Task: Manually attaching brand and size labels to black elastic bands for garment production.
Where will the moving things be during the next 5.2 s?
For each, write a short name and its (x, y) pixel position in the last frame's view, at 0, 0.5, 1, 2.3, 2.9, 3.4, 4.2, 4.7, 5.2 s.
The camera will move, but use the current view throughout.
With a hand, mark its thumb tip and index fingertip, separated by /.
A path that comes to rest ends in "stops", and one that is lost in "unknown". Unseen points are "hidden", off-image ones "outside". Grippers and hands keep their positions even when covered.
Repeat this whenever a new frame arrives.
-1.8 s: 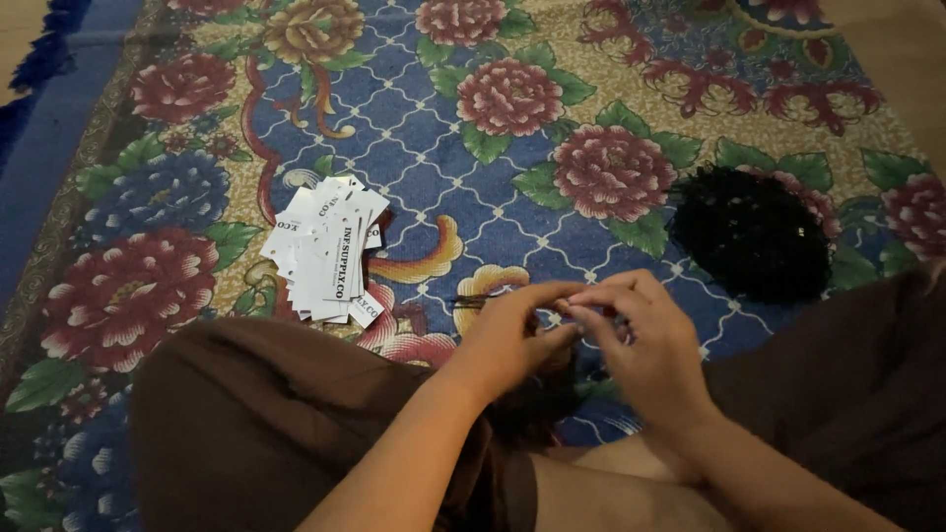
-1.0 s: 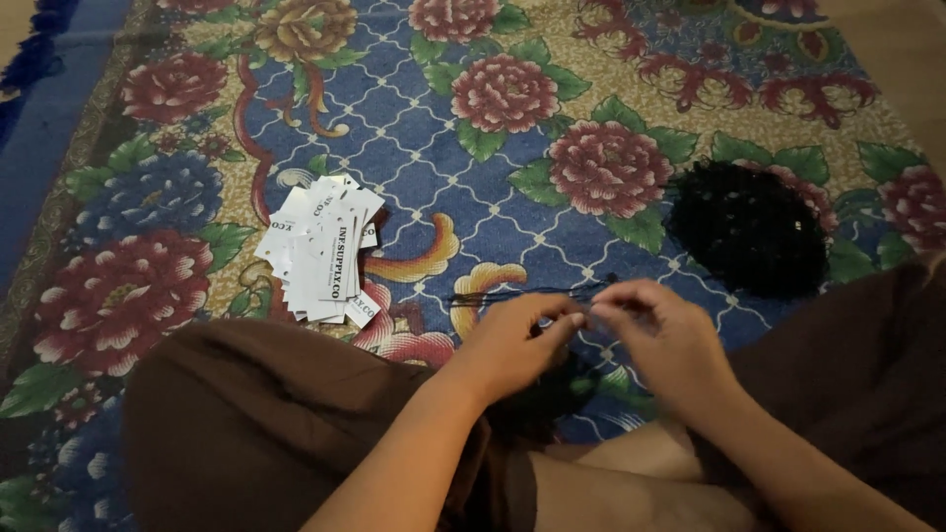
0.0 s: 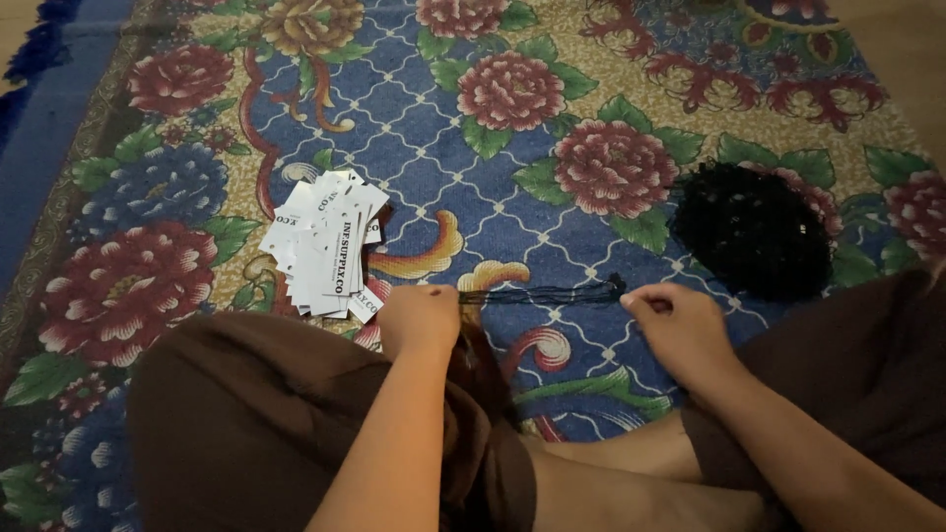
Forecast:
right hand: (629, 307)/(630, 305) (628, 312)/(629, 312) (632, 309)/(635, 310) (613, 321)/(604, 304) (612, 321)/(612, 306) (617, 317)/(624, 304) (620, 304)/(624, 305) (674, 268)/(682, 263) (714, 268)/(714, 255)

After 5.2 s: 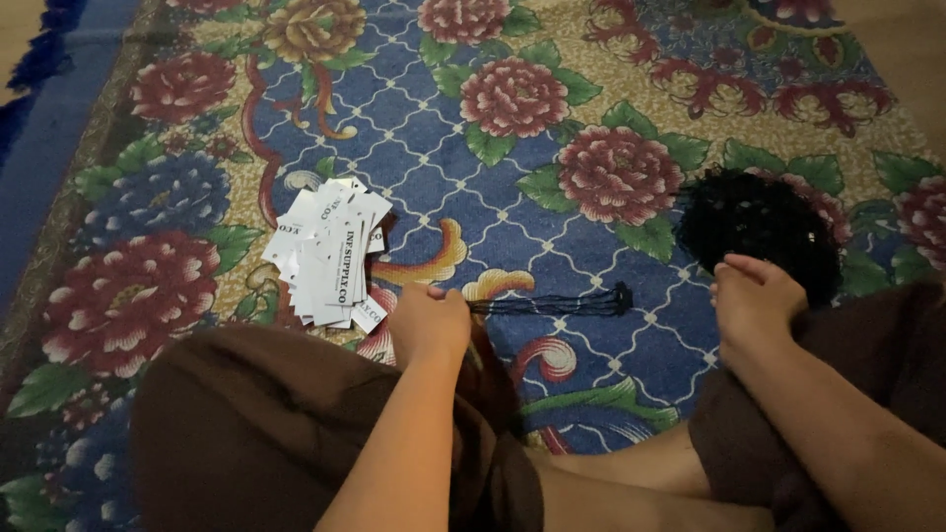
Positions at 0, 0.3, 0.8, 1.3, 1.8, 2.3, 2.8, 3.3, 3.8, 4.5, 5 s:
tangled pile of black strings: (758, 229) (758, 229) (732, 230) (714, 211) (724, 214) stops
thin black tag string: hidden hidden hidden hidden hidden hidden hidden (726, 234) (637, 298) (605, 331) (620, 289)
left hand: (448, 299)/(440, 302) (477, 304)/(470, 307) (479, 309)/(471, 306) (477, 308)/(472, 304) (478, 307)/(471, 303) (478, 306)/(469, 302) (468, 296)/(437, 270) (491, 296)/(474, 271) (552, 318)/(556, 299) (594, 337)/(600, 346) (547, 313)/(543, 323)
right hand: (725, 274)/(725, 261) (736, 264)/(726, 237) (750, 246)/(763, 231) (750, 264)/(729, 250) (766, 283)/(760, 258) (735, 269)/(722, 257) (678, 237)/(679, 226) (737, 231)/(761, 231) (642, 296)/(654, 295) (608, 332)/(612, 325) (704, 273)/(712, 273)

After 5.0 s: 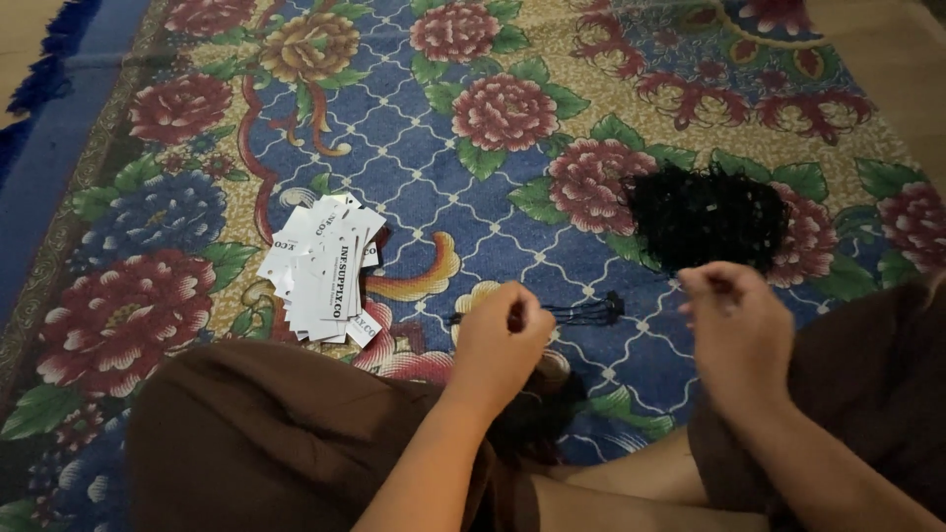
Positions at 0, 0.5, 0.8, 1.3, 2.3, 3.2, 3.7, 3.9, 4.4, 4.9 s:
thin black tag string: (609, 296) (537, 309) (530, 320) (531, 315) (540, 313) (537, 315) hidden hidden hidden hidden
left hand: (538, 320)/(534, 330) (439, 295)/(452, 315) (437, 304)/(437, 332) (439, 309)/(434, 330) (451, 316)/(469, 333) (469, 340)/(466, 331) (455, 305)/(456, 331) (454, 304)/(443, 335) (458, 308)/(444, 334) (450, 298)/(414, 316)
right hand: (689, 279)/(697, 279) (625, 308)/(627, 308) (600, 337)/(604, 339) (604, 324)/(608, 324) (619, 313)/(622, 314) (624, 322)/(630, 319) (653, 283)/(665, 289) (711, 266)/(703, 269) (698, 257)/(706, 258) (708, 245)/(722, 250)

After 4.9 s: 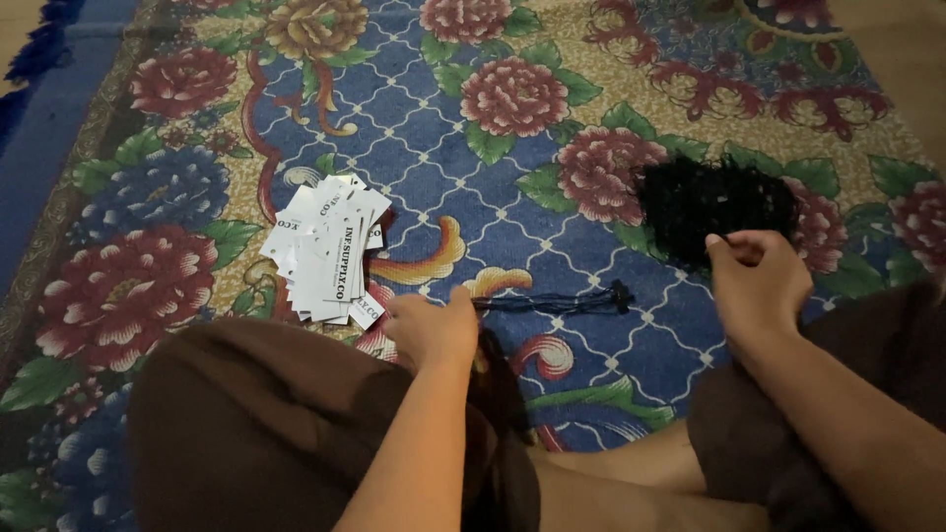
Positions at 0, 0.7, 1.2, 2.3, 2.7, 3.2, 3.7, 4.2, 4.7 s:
thin black tag string: (711, 244) (644, 271) (566, 315) (537, 305) (544, 305) (544, 300) (545, 305) (542, 306) hidden
left hand: (456, 289)/(418, 306) (558, 311)/(546, 282) (575, 334)/(591, 306) (453, 310)/(451, 316) (465, 312)/(460, 316) (459, 310)/(456, 312) (462, 314)/(458, 315) (463, 308)/(444, 310) (456, 292)/(430, 304)
right hand: (718, 243)/(732, 249) (653, 271)/(653, 265) (574, 321)/(572, 316) (621, 315)/(624, 304) (628, 318)/(627, 305) (628, 311)/(627, 301) (625, 316)/(627, 308) (623, 316)/(626, 307) (678, 250)/(678, 236)

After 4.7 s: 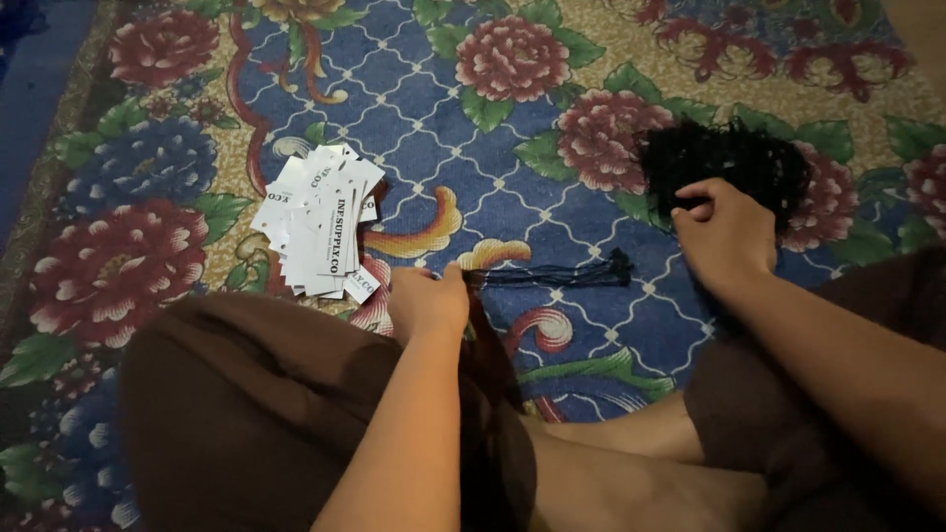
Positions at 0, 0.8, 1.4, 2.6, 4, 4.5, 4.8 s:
thin black tag string: hidden (726, 197) (567, 304) (644, 278) (588, 265) (544, 268) (538, 273)
left hand: (453, 267)/(427, 280) (451, 268)/(428, 279) (580, 277)/(592, 295) (579, 317)/(585, 325) (546, 277)/(555, 277) (469, 272)/(464, 271) (451, 280)/(446, 274)
right hand: (683, 219)/(683, 204) (737, 204)/(735, 204) (574, 320)/(576, 319) (727, 232)/(709, 229) (631, 251)/(629, 250) (630, 274)/(627, 249) (626, 276)/(633, 244)

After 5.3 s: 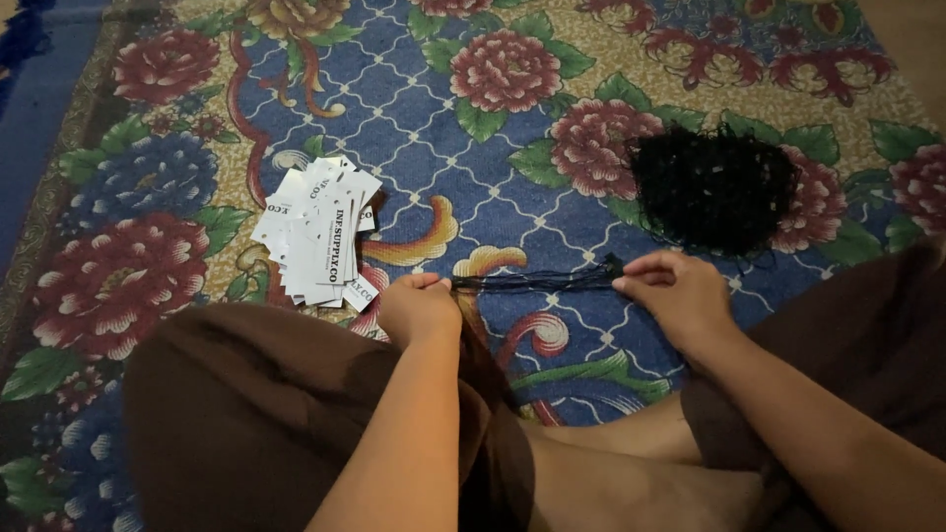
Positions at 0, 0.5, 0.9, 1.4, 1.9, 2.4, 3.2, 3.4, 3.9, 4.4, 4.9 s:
thin black tag string: hidden hidden hidden hidden hidden (689, 214) (718, 219) (705, 210) (590, 292) (584, 306) (579, 308)
left hand: (443, 286)/(435, 284) (445, 287)/(435, 286) (446, 285)/(433, 286) (435, 275)/(425, 278) (439, 275)/(428, 277) (438, 275)/(428, 276) (452, 279)/(445, 273) (486, 271)/(481, 272) (571, 298)/(579, 314) (576, 312)/(579, 308) (570, 311)/(564, 299)
right hand: (624, 290)/(627, 273) (623, 286)/(631, 272) (618, 285)/(630, 278) (675, 213)/(680, 200) (670, 208)/(675, 201) (705, 202)/(710, 203) (729, 222)/(723, 211) (717, 216)/(713, 202) (611, 284)/(607, 279) (582, 316)/(585, 285) (587, 319)/(589, 286)

